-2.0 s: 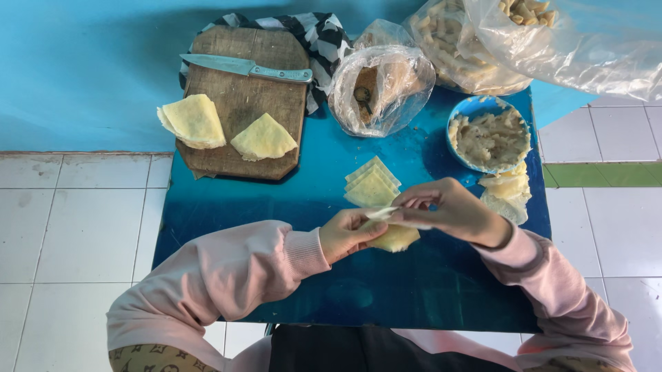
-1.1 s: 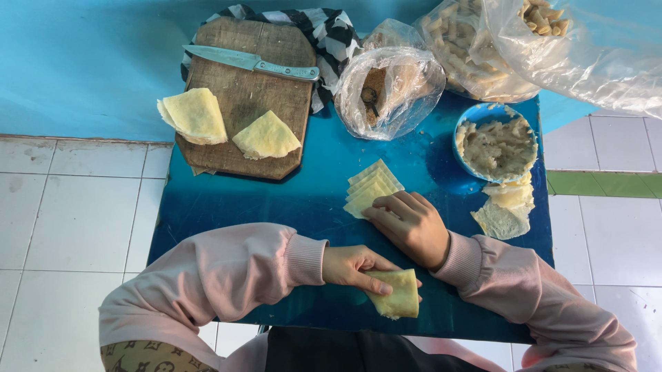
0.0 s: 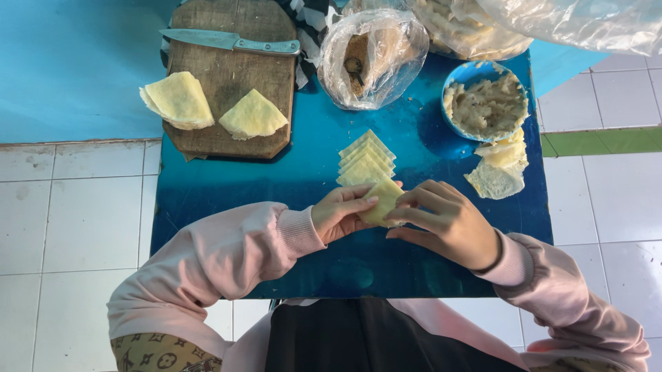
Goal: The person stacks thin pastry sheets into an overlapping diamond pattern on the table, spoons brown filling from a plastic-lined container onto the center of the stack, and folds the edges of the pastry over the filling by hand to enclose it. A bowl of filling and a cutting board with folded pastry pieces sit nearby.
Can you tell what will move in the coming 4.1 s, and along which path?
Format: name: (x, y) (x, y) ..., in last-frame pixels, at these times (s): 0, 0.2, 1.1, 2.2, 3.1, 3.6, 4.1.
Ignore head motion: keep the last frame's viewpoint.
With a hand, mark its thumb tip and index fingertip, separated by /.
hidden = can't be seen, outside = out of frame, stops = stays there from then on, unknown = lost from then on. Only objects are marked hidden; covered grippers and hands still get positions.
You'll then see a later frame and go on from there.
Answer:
small bunch of thin pastry sheets: (381, 203) (379, 203) (392, 222) (411, 300) stops
left hand: (373, 196)/(393, 190) (371, 198)/(390, 188) (376, 223)/(391, 201) (402, 305)/(424, 289) (405, 302)/(426, 287) (406, 302)/(428, 287) (408, 304)/(435, 289)
right hand: (391, 236)/(390, 217) (392, 231)/(389, 218) (399, 212)/(392, 209) (392, 234)/(376, 219) (394, 229)/(387, 215) (397, 231)/(387, 216) (393, 247)/(390, 220)

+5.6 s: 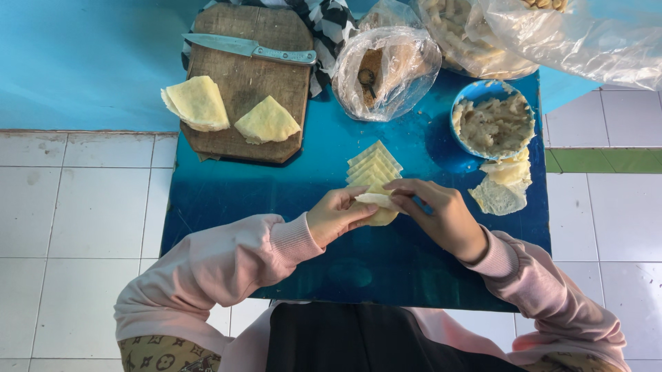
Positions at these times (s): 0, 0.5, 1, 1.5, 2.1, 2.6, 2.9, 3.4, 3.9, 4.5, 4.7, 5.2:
small bunch of thin pastry sheets: (380, 211) (399, 260) (400, 284) (402, 284) (402, 252) (382, 190) (385, 189) (382, 200) (391, 216) (403, 271) (404, 284) (404, 286)
thin wedge-shaped pastry sheet: (374, 198) (403, 187) (373, 198) (373, 202) (378, 206) (378, 206) (378, 206) (378, 206) (378, 206) (378, 206) hidden hidden
thin wedge-shaped pastry sheet: hidden hidden hidden hidden hidden hidden hidden hidden (380, 204) (402, 181) (375, 207) (374, 213)
left hand: (372, 207)/(383, 194) (392, 261)/(409, 251) (394, 276)/(415, 277) (396, 276)/(416, 277) (392, 240)/(418, 240) (367, 182)/(385, 180) (376, 196)/(390, 181) (378, 201)/(390, 193) (380, 217)/(388, 202) (395, 263)/(411, 260) (397, 274)/(411, 275) (398, 274)/(412, 278)
right hand: (395, 204)/(390, 190) (408, 183)/(404, 179) (386, 224)/(372, 205) (384, 232)/(372, 211) (400, 196)/(394, 186) (397, 221)/(388, 206) (400, 216)/(393, 202) (393, 220)/(389, 200) (400, 211)/(396, 202) (408, 183)/(406, 174) (389, 211)/(382, 199) (386, 238)/(371, 220)

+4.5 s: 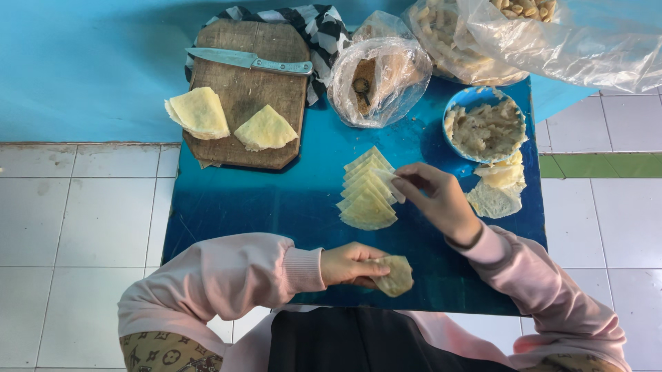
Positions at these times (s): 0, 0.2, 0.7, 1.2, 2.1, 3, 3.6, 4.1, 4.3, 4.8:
small bunch of thin pastry sheets: (394, 276) (396, 290) (396, 291) (397, 281) (372, 224) (368, 232) stops
thin wedge-shaped pastry sheet: (390, 185) (362, 212) (362, 217) (362, 221) hidden hidden hidden hidden hidden hidden
left hand: (387, 268)/(404, 265) (388, 279)/(404, 281) (390, 280)/(405, 283) (388, 269)/(411, 273) (364, 227)/(364, 194) (345, 233)/(334, 225) (360, 233)/(352, 229) (365, 261)/(364, 235) (370, 267)/(366, 234) (372, 268)/(367, 236)
right hand: (396, 186)/(394, 178) (377, 215)/(369, 203) (375, 243)/(359, 225) (376, 238)/(366, 218) (378, 225)/(379, 213) (388, 238)/(395, 233) (395, 234)/(396, 225) (455, 182)/(473, 133) (455, 171)/(467, 133) (462, 162)/(470, 145)

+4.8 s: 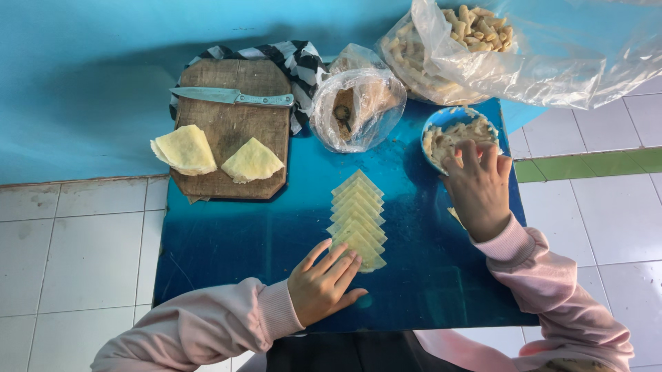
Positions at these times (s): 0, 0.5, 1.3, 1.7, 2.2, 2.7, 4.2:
right hand: (444, 179)/(450, 162) (446, 189)/(454, 163) (377, 252)/(352, 227) (375, 245)/(353, 213) (373, 231)/(351, 206) (374, 233)/(357, 195) (414, 193)/(426, 153)

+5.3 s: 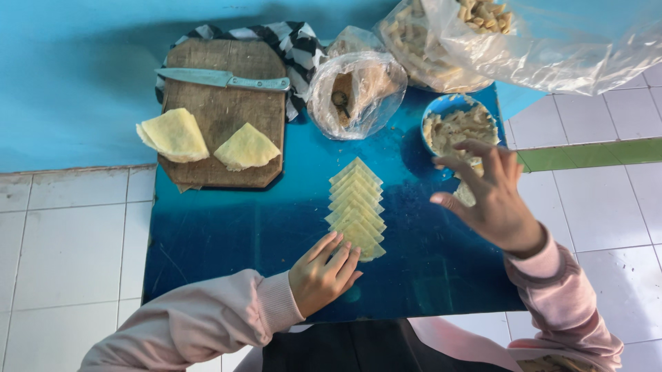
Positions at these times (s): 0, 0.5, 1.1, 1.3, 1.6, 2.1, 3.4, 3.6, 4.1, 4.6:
right hand: (433, 202)/(440, 163) (368, 221)/(353, 186) (375, 192)/(354, 168) (374, 185)/(355, 163) (371, 177)/(356, 150) (384, 242)/(350, 227) (374, 237)/(352, 211) (374, 224)/(350, 199) (370, 190)/(351, 164) (360, 195)/(365, 146)

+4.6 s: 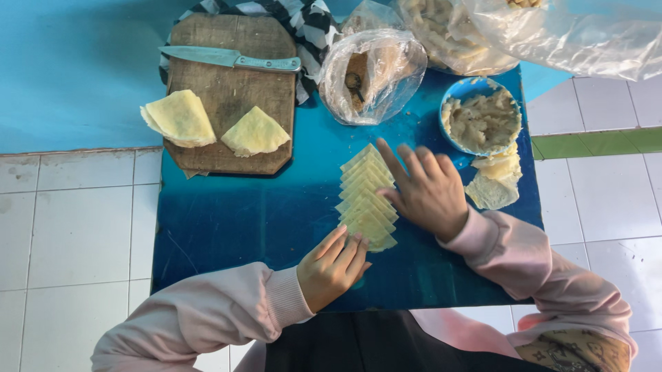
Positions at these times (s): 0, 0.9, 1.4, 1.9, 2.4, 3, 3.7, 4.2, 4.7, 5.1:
small metal spoon: (354, 85) (354, 85) (354, 85) (354, 85) (354, 85) hidden hidden (369, 81) (375, 83) (383, 74)
left hand: (366, 261)/(363, 238) (365, 263)/(363, 240) (365, 263)/(363, 239) (357, 253)/(364, 238) (353, 248)/(360, 231) (355, 242)/(353, 237) stops
right hand: (376, 191)/(384, 140) (429, 192)/(478, 146) (424, 214)/(454, 172) (382, 128)/(396, 107) (367, 94)/(375, 73) (387, 74)/(371, 59) (397, 73)/(385, 56) (382, 79)/(380, 75) (385, 79)/(379, 74) (402, 78)/(397, 75)

